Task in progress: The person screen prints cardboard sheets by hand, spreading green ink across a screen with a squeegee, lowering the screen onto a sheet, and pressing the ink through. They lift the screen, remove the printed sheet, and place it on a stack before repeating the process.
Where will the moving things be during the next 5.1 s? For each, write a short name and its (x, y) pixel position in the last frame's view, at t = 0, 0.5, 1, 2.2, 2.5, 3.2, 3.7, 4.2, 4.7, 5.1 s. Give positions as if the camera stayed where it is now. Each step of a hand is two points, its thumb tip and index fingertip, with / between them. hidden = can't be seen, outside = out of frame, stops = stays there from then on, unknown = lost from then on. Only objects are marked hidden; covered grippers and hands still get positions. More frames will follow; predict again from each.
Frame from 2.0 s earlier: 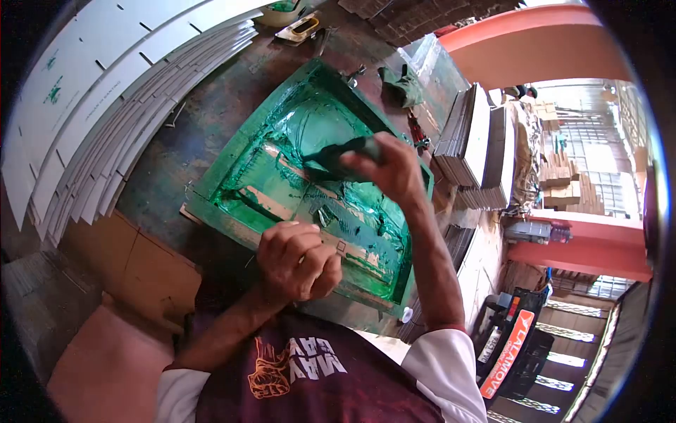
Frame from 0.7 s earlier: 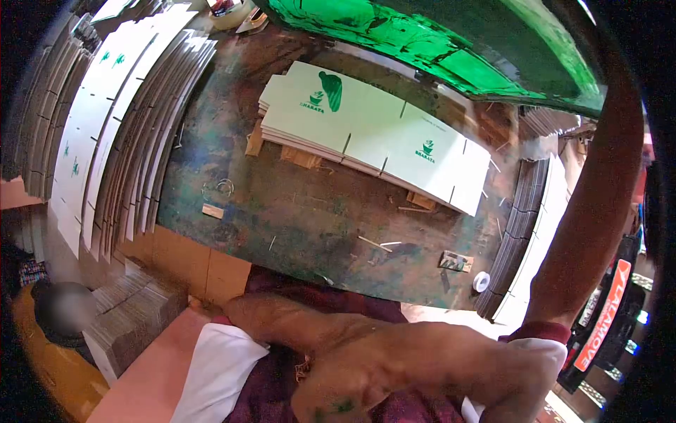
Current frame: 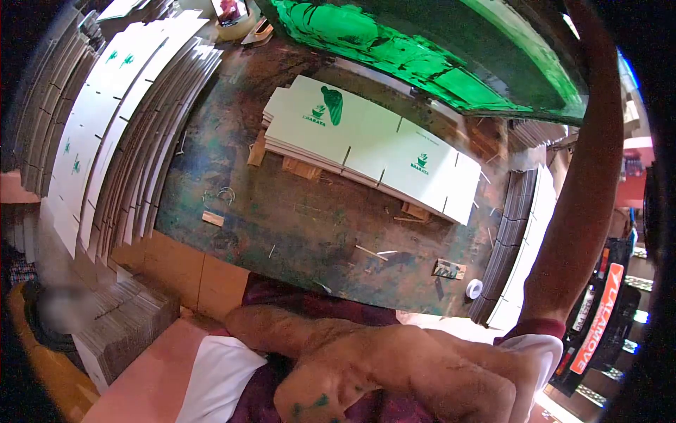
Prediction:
green-inked printing screen frame: (428, 51) (428, 51) (427, 41) (416, 37) (407, 44) (335, 115) (342, 127) (347, 127) (357, 127) (368, 125)
dark ink-stained squeegee: hidden hidden hidden hidden outside (564, 119) (464, 66) (448, 87) stops
left hand: (252, 422)/outside outside (408, 344)/(448, 356) (449, 304)/(465, 296) (454, 207)/(456, 208) (405, 239)/(404, 206) (384, 271)/(384, 245) (386, 261)/(379, 234) (380, 253)/(369, 228) (377, 251)/(366, 225)

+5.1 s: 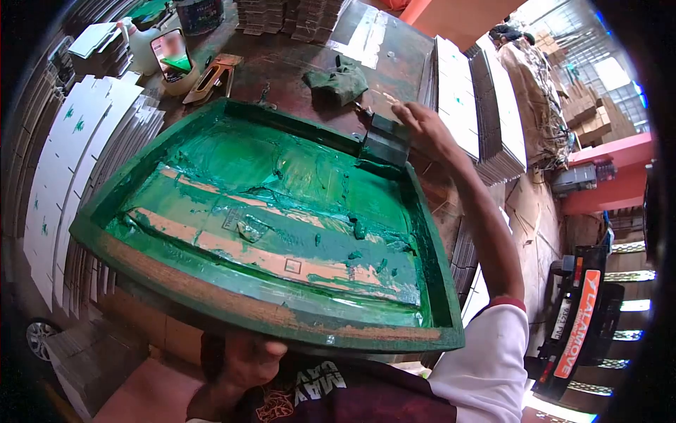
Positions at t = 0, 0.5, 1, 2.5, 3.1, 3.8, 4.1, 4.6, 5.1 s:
green-inked printing screen frame: (277, 217) (259, 163) (305, 146) (297, 128) (355, 82) (387, 82) (391, 91) (398, 87) (338, 156)
white cardboard sheet with smudged green print: (258, 233) (258, 233) (302, 212) (224, 306) (126, 393) (171, 354) (180, 353) (186, 357) hidden
left hand: (284, 339)/(276, 314) (362, 254)/(347, 297) (310, 240)/(332, 181) (289, 318)/(288, 305) (117, 413)/(118, 411) (159, 360)/(160, 361) (173, 361)/(172, 364) (185, 366)/(187, 372) (95, 319)/(93, 312)
right hand: (399, 108)/(400, 114) (525, 258)/(529, 153) (550, 194)/(525, 121) (543, 161)/(529, 110) (566, 123)/(549, 76) (560, 109)/(557, 80) (550, 120)/(556, 89) (569, 128)/(567, 101) (587, 239)/(557, 136)

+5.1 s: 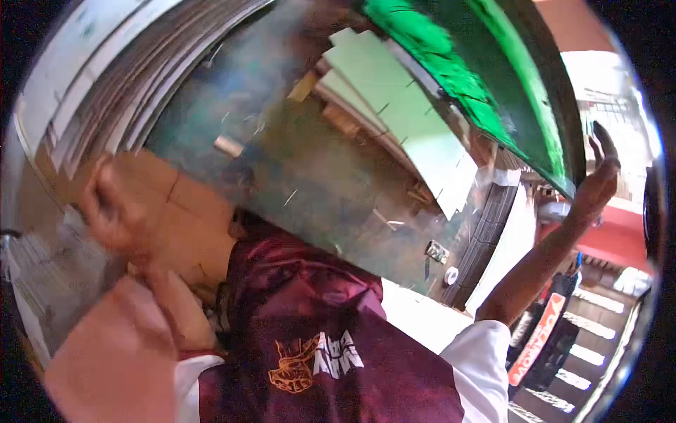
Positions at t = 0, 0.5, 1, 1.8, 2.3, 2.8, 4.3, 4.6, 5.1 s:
green-inked printing screen frame: (486, 85) (528, 71) (496, 57) (514, 50) (514, 64) (514, 72) (529, 70) stops
green-stained rag: hidden (453, 37) (453, 37) hidden hidden (384, 48) (408, 40) (385, 30) (413, 42)
right hand: (615, 162)/(601, 127) (604, 201)/(583, 152) (481, 52)/(488, 43) (556, 37)/(555, 28) unknown

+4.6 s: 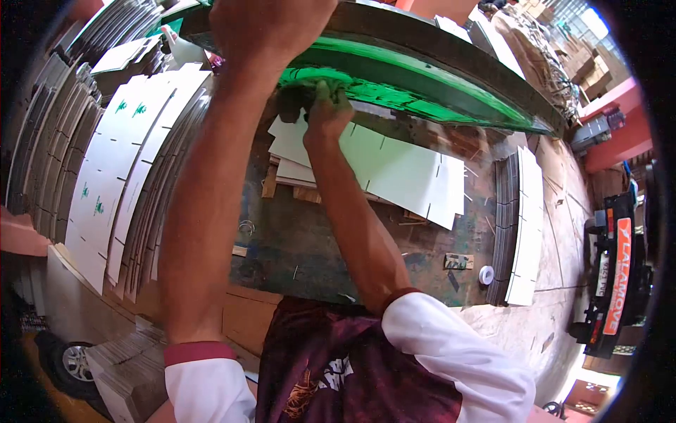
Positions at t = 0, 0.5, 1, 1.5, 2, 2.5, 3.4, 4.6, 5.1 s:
green-inked printing screen frame: (386, 72) (387, 73) (394, 71) (399, 73) (395, 75) (389, 76) (391, 71) (392, 67) (398, 66)
green-stained rag: (303, 99) (320, 102) (293, 102) (299, 107) (298, 113) (307, 132) (311, 140) (326, 92) (324, 91)
right hand: (322, 84)/(325, 79) (346, 84)/(344, 81) (304, 84)/(305, 79) (315, 83)/(312, 82) (319, 104)/(315, 92) (322, 132)/(321, 107) (337, 147)/(338, 116) (345, 93)/(353, 79) (338, 92)/(344, 81)

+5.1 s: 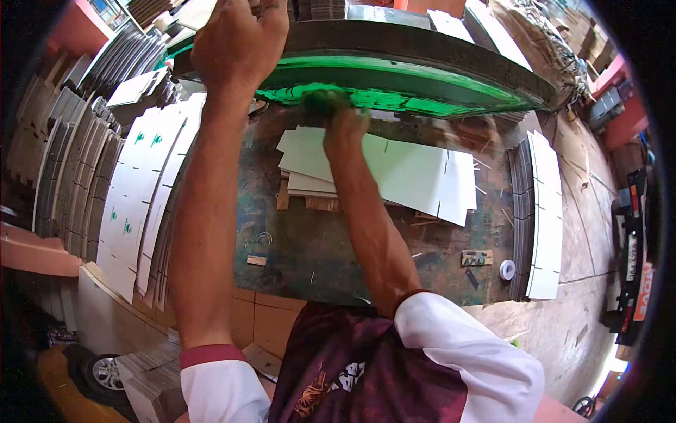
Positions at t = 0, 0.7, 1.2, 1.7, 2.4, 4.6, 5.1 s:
green-inked printing screen frame: (370, 72) (364, 72) (359, 79) (343, 144) (353, 121) (423, 116) (419, 115)
green-stained rag: (324, 104) (308, 107) (565, 232) (435, 24) (326, 76) hidden hidden
blank white cardboard sheet: (380, 171) (380, 171) (380, 171) (380, 171) (380, 171) (395, 170) (394, 170)
left hand: outside outside outside (250, 118)/(242, 99) (244, 55)/(240, 41) (366, 202)/(391, 138) unknown
right hand: (336, 103)/(341, 91) (320, 100)/(338, 96) (565, 201)/(581, 179) (440, 6)/(444, 5) (416, 34)/(406, 25) (409, 60)/(469, 91) unknown

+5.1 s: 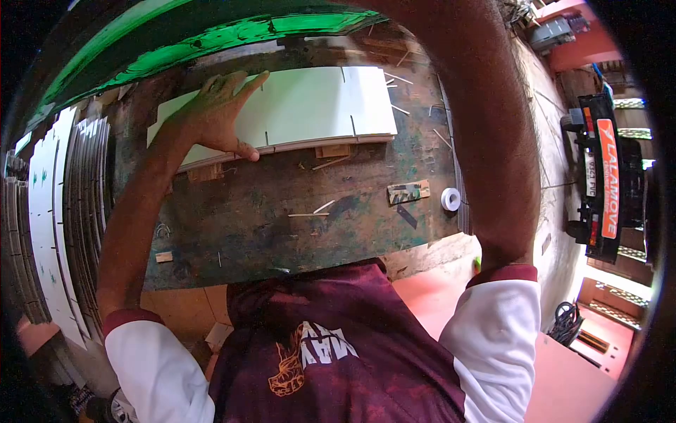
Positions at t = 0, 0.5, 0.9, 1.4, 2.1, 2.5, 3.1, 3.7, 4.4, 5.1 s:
green-inked printing screen frame: (187, 35) (187, 36) (171, 43) (125, 76) (128, 79) (143, 76) (152, 22) (171, 12) (133, 35) (151, 40)
blank white cardboard sheet: (275, 109) (275, 109) (271, 110) (266, 109) (256, 115) (264, 111) (268, 110) (269, 111) (264, 110) (266, 105)

